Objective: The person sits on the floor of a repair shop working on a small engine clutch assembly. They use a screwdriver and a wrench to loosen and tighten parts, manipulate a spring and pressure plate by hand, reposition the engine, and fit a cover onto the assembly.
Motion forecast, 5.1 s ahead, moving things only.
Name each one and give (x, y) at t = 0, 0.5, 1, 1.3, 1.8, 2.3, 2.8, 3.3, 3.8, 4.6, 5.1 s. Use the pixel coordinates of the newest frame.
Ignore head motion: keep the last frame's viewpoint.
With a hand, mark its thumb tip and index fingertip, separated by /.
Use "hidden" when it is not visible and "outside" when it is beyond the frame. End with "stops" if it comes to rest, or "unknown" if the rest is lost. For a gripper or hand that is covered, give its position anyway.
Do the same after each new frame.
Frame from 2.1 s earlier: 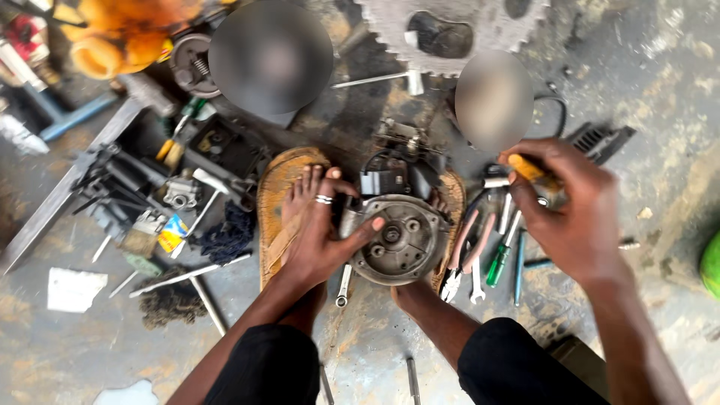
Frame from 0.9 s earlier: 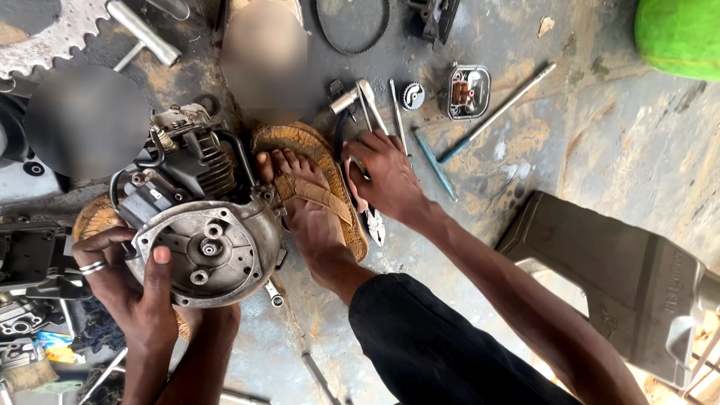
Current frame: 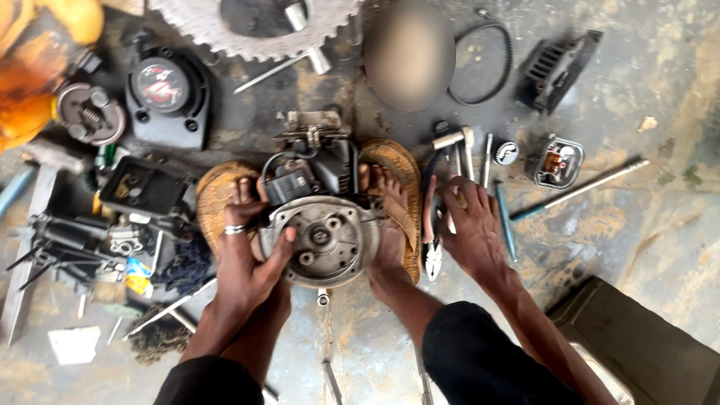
yellow-handled screwdriver: hidden (458, 202) (426, 214) (454, 176) (384, 167) (350, 176) (348, 169) (345, 164) (373, 152) (343, 199) (347, 190)
left hand: (289, 230)/(263, 206) (292, 236)/(260, 201) (289, 238)/(259, 201) (287, 239)/(265, 204) (289, 239)/(263, 204) (292, 238)/(266, 202) (291, 238)/(267, 204) (290, 232)/(266, 198) (291, 232)/(266, 195) (290, 234)/(268, 202) (292, 232)/(228, 187)
right hand: (441, 216)/(439, 188) (453, 199)/(460, 175) (424, 211)/(427, 185) (454, 180)/(456, 170) (405, 150)/(393, 144) (361, 162)/(355, 156) (349, 162)/(345, 149) (352, 153)/(349, 143) (387, 130)/(378, 122) (359, 196)/(349, 188) (369, 189)/(367, 178)

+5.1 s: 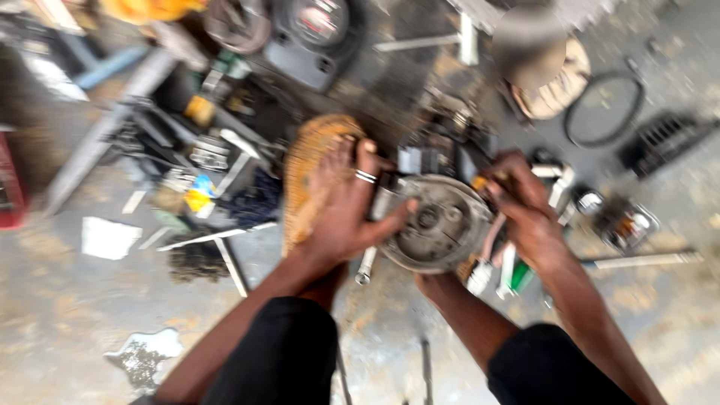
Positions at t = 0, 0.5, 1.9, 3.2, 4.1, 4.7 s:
round clutch with spring: (238, 23) (238, 23) hidden (439, 237) (433, 230) (439, 226)
left hand: (412, 204)/(368, 139) (407, 220)/(392, 161) (259, 67)/outside (381, 268)/(420, 256) (399, 262)/(429, 242) (408, 252)/(423, 200)
right hand: (491, 190)/(491, 178) (495, 181)/(491, 161) (551, 199)/(556, 185) (467, 243)/(463, 219) (464, 235)/(464, 209) (466, 234)/(470, 205)

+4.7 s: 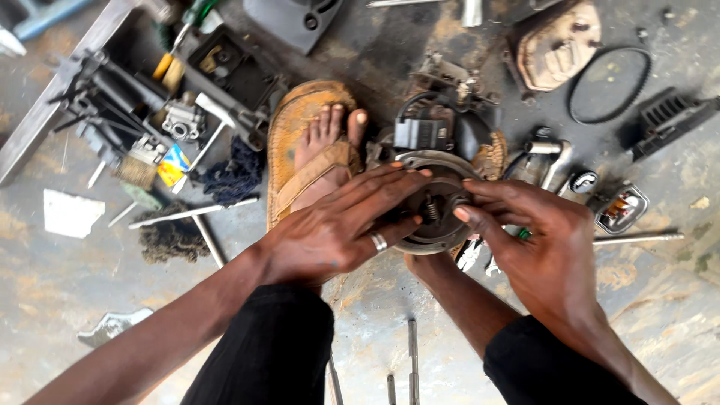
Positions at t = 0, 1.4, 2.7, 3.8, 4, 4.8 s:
left hand: (401, 235)/(419, 179) (386, 243)/(409, 225) (387, 238)/(413, 227) (399, 252)/(419, 219) (402, 251)/(403, 224) (399, 257)/(412, 219)
right hand: (463, 216)/(468, 185) (465, 221)/(454, 190) (444, 208)/(470, 202) (448, 209)/(467, 191) (454, 223)/(454, 198) (457, 216)/(451, 190)

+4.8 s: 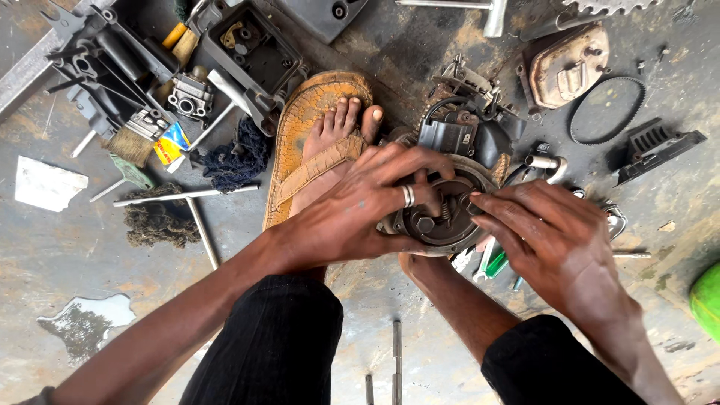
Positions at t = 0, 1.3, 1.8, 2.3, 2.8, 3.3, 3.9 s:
small engine with round metal housing: (452, 166) hidden hidden (479, 137) (486, 160) (477, 156) (479, 164)
round clutch with spring: (443, 210) hidden hidden hidden (464, 210) stops
left hand: (419, 259)/(436, 222) (445, 228)/(462, 180) unknown

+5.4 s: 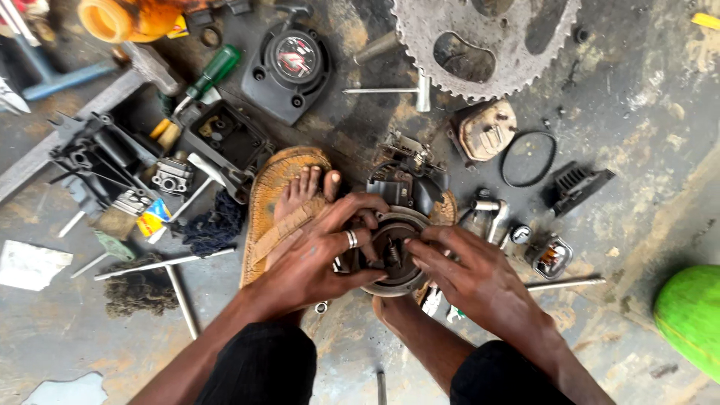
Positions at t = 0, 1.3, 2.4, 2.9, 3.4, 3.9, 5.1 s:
left hand: (379, 283)/(378, 255) (370, 286)/(394, 264) (377, 285)/(388, 262) (372, 288)/(390, 261) (366, 287)/(388, 264) (353, 282)/(391, 266) (356, 291)/(367, 286)
right hand: (420, 271)/(418, 243) (413, 258)/(422, 241) (420, 259)/(423, 235) (437, 261)/(416, 236) (434, 257)/(418, 235) (425, 257)/(420, 235) (423, 254)/(422, 236)

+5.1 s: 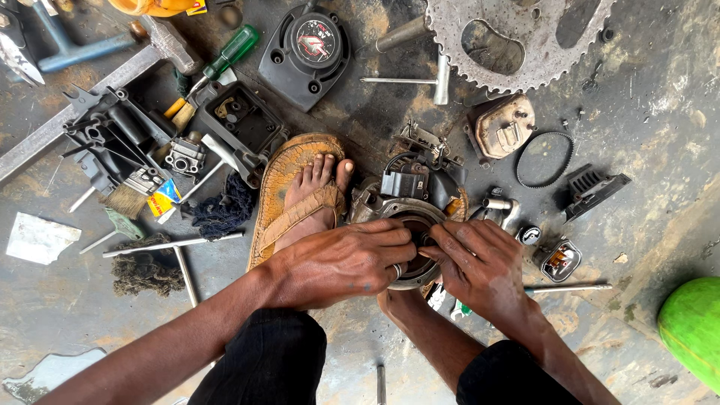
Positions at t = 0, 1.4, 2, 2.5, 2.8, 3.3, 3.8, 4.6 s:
small engine with round metal housing: (409, 202) (409, 202) (409, 202) (410, 213) (413, 214) (415, 219) (416, 212) (414, 208)
silver open-end wrench: (466, 298) (466, 298) (466, 298) (466, 298) (466, 298) (476, 288) (516, 287) (475, 253)
left hand: (365, 282)/(376, 277) (368, 277)/(386, 251) (351, 279)/(358, 269) (356, 273)/(387, 252) (360, 271)/(390, 247) (365, 274)/(395, 250) (423, 265)/(433, 230) (420, 258)/(434, 218)
right hand: (434, 248)/(435, 230) (447, 253)/(431, 228) (444, 251)/(435, 232) (500, 259)/(501, 238) (489, 294)/(488, 280) (452, 291)/(467, 290) (504, 297)/(501, 284) (482, 264)/(479, 246)

